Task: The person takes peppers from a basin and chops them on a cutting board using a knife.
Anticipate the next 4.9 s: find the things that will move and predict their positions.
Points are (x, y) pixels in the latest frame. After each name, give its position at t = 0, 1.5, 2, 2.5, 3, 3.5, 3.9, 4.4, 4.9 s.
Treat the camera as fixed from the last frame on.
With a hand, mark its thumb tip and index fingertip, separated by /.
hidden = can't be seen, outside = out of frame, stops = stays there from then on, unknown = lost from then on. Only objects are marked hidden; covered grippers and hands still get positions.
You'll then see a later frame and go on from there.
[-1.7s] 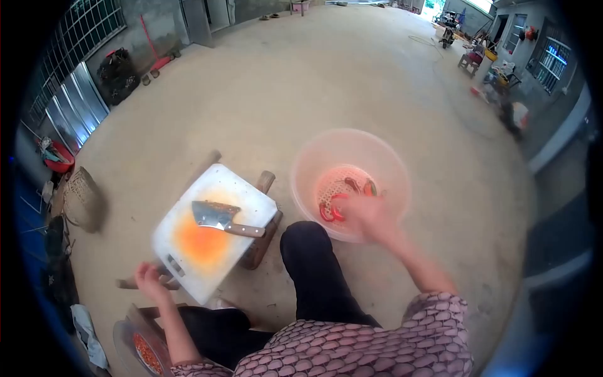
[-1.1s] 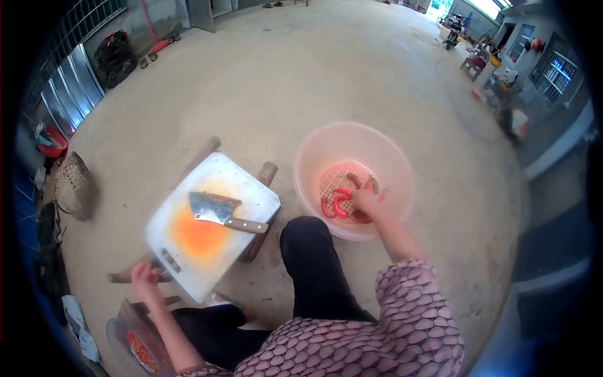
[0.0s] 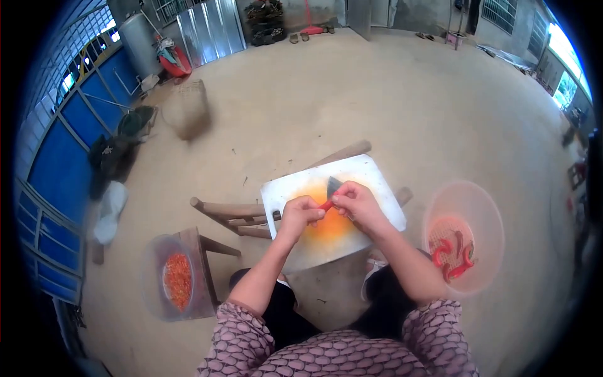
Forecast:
cleaver with wooden handle: (335, 188) (335, 188) (344, 196) (352, 191) (328, 202) (311, 193) (326, 184) (323, 198) (311, 190)
red chili pepper: (327, 205) (321, 206) (305, 206) (311, 209) (315, 212) (315, 215) (316, 218) (315, 209) (312, 217)
left hand: (323, 211)/(319, 212) (315, 219)/(314, 207) (301, 208)/(302, 200) (307, 206)/(303, 200) (312, 221)/(311, 216) (318, 226)/(316, 225) (311, 226)/(306, 219) (313, 216)/(309, 215) (310, 222)/(306, 222)
right hand: (333, 199)/(337, 199) (319, 218)/(318, 218) (339, 222)/(339, 210) (357, 208)/(360, 197) (337, 219)/(342, 212) (314, 207)/(316, 200) (327, 200)/(332, 191) (329, 213)/(333, 204) (313, 202)/(316, 195)

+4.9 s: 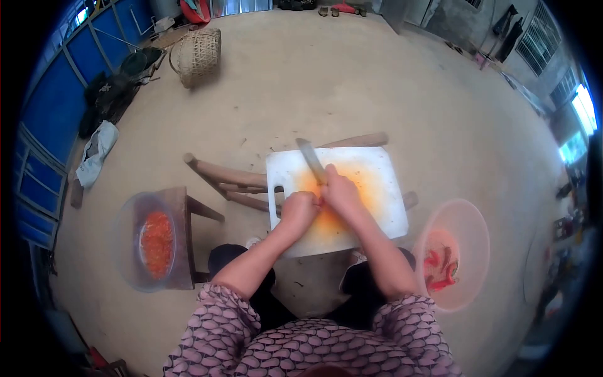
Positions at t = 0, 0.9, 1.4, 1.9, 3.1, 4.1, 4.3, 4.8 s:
cleaver with wooden handle: (318, 171) (320, 176) (341, 170) (326, 183) (317, 173) (319, 178) (320, 175) (323, 184)
red chili pepper: (319, 202) (322, 192) (323, 187) (325, 192) (319, 193) (316, 191) stops
left hand: (315, 207)/(311, 206) (322, 203)/(318, 200) (319, 195)/(315, 192) (319, 196)/(316, 195) (314, 200)/(313, 200) (311, 191)/(311, 191) stops
right hand: (324, 187)/(329, 180) (328, 195)/(330, 188) (346, 189)/(352, 183) (337, 201)/(340, 192) (326, 188)/(330, 182) (329, 199)/(332, 188) (327, 193)/(332, 185) (332, 202)/(337, 192)

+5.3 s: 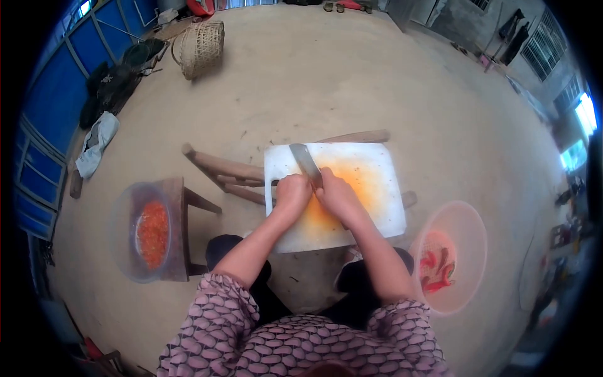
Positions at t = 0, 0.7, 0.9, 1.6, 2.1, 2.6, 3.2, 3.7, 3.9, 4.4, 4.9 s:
cleaver with wooden handle: (312, 172) (324, 177) (328, 178) (315, 184) (329, 187) (322, 180) stops
left hand: (304, 187)/(303, 188) (322, 262)/(333, 257) (318, 241)/(329, 232) (303, 176)/(309, 172) (316, 179)/(318, 176) (313, 169)/(313, 167) (313, 178)/(316, 174) (313, 173)/(315, 171) (310, 176)/(312, 174) (316, 171)/(316, 172) (315, 174)/(316, 173)
right hand: (321, 189)/(324, 174) (338, 193)/(342, 187) (343, 197)/(348, 189) (324, 197)/(326, 194) (341, 203)/(345, 197) (332, 192)/(336, 187) (337, 196)/(338, 191) (335, 194)/(338, 189) (337, 192)/(339, 188) (339, 191)/(341, 186) (336, 194)/(337, 189)

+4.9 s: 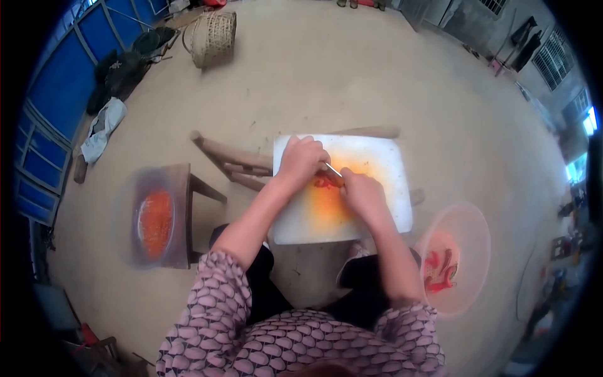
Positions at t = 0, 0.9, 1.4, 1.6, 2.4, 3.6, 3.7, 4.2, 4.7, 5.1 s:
cleaver with wooden handle: (333, 174) (330, 176) (335, 168) (335, 169) (335, 171) (336, 173) (336, 173) (342, 153) (333, 170) (335, 171)
left hand: (324, 166)/(325, 164) (322, 166)/(323, 164) (324, 158)/(327, 155) (324, 159)/(327, 157) (323, 160)/(325, 159) (328, 165)/(331, 162) (326, 162)/(329, 160) (325, 147)/(331, 132) (301, 136)/(301, 123) (327, 155)/(327, 152)
right hand: (344, 187)/(345, 182) (344, 191)/(344, 183) (346, 182)/(348, 175) (348, 178)/(349, 171) (349, 179)/(349, 174) (348, 184)/(350, 176) (349, 182)/(351, 176) (355, 166)/(358, 162) (352, 181)/(354, 177) (345, 181)/(348, 176)

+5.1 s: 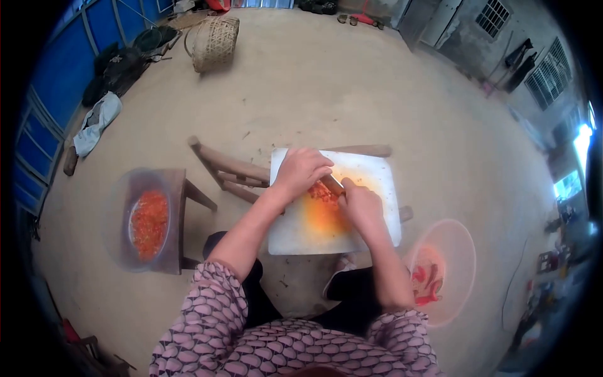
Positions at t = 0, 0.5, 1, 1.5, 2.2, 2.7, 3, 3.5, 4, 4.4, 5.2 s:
cleaver with wooden handle: (334, 186) (334, 190) (351, 187) (324, 175) (324, 184) (318, 199) (328, 181) (326, 184) (327, 184) (332, 182) (338, 175)
left hand: (327, 170)/(327, 167) (328, 175)/(327, 173) (311, 154)/(310, 139) (299, 155)/(303, 142) (296, 154)/(300, 148) (286, 152)/(292, 146) stops
right hand: (342, 196)/(345, 192) (345, 196)/(347, 194) (359, 201)/(363, 197) (330, 193)/(336, 188) (341, 198)/(342, 194) (341, 213)/(341, 208) (345, 199)/(346, 195) (341, 198)/(343, 194) (344, 199)/(345, 196) (347, 196)/(349, 193) (352, 192)/(353, 189)

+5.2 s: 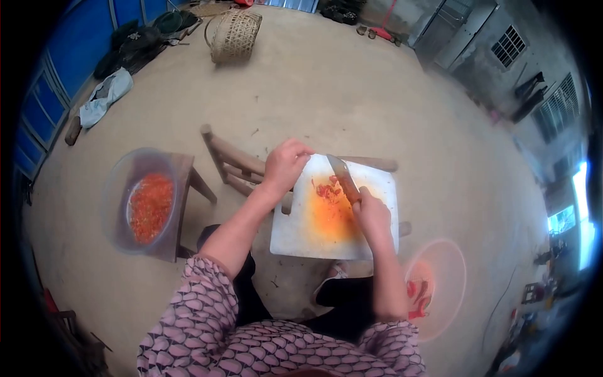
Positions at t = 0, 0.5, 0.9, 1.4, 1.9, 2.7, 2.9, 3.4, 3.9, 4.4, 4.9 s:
cleaver with wooden handle: (348, 184) (345, 189) (335, 193) (346, 181) (342, 193) (352, 190) (342, 191) (331, 184) (325, 199) (331, 187) (331, 193)
right hand: (359, 202)/(360, 199) (357, 205)/(359, 202) (348, 209)/(351, 206) (357, 200)/(359, 199) (355, 208)/(357, 204) (361, 208)/(364, 205) (346, 212)/(352, 210) (343, 191)/(340, 187) (343, 212)/(344, 210) (344, 204)/(346, 199) (345, 204)/(346, 200)

